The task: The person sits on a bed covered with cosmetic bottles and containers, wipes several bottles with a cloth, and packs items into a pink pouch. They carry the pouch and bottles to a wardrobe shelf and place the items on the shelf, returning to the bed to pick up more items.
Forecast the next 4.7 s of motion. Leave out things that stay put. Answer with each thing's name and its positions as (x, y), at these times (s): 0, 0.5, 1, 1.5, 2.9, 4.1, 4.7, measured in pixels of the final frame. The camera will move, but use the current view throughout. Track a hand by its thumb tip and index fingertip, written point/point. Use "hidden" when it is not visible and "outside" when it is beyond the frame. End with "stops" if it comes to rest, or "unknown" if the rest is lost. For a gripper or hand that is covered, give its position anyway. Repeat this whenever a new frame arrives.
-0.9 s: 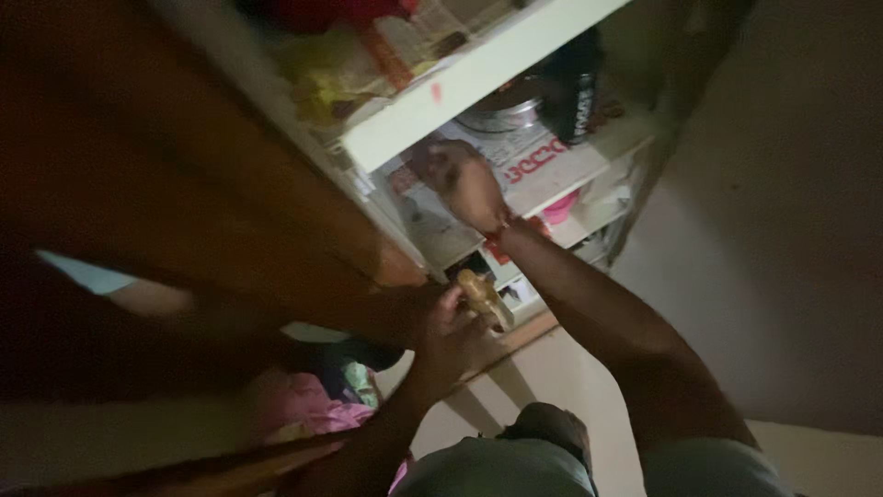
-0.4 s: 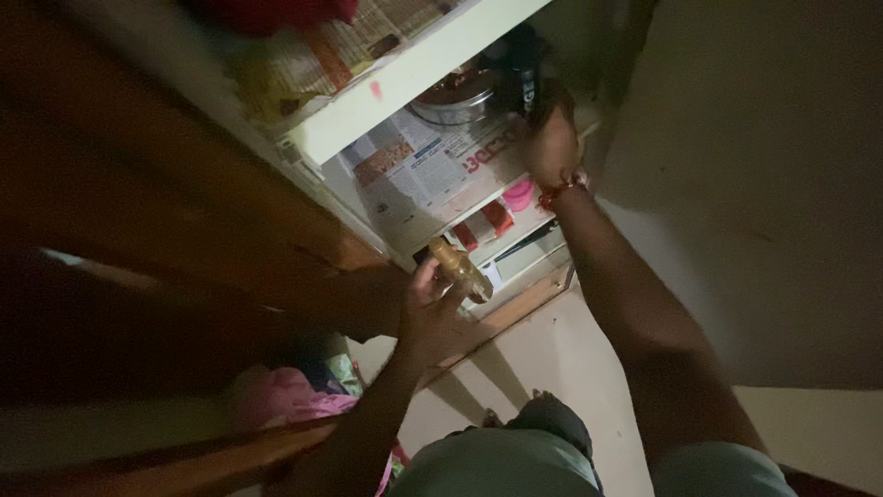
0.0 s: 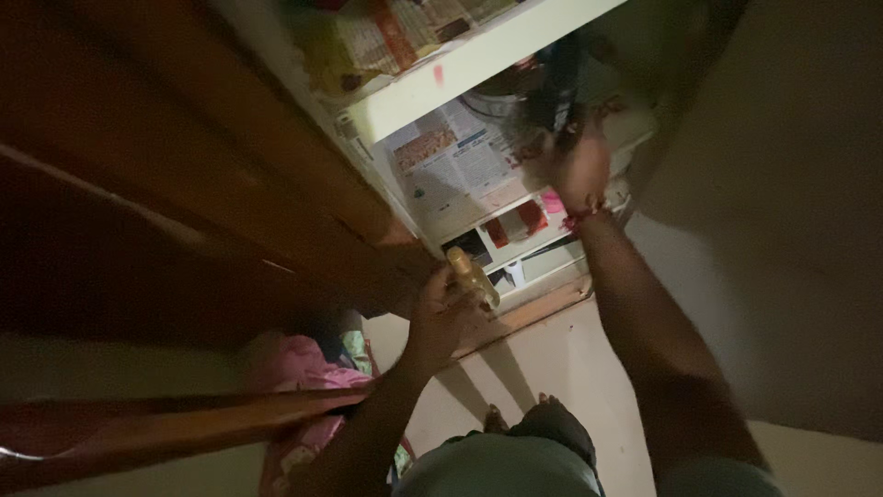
black deodorant spray can: (559, 91) (404, 147) hidden hidden hidden hidden hidden
amber perfume bottle: (472, 277) (472, 279) (473, 271) (470, 227) hidden hidden hidden
left hand: (477, 293)/(474, 264) (479, 294)/(475, 270) (482, 285)/(476, 263) (485, 237)/(469, 217) (471, 248)/(438, 216) outside outside
right hand: (545, 133)/(570, 105) (404, 155)/(411, 127) (409, 145)/(402, 126) (493, 238)/(472, 213) (405, 143)/(396, 136) outside outside

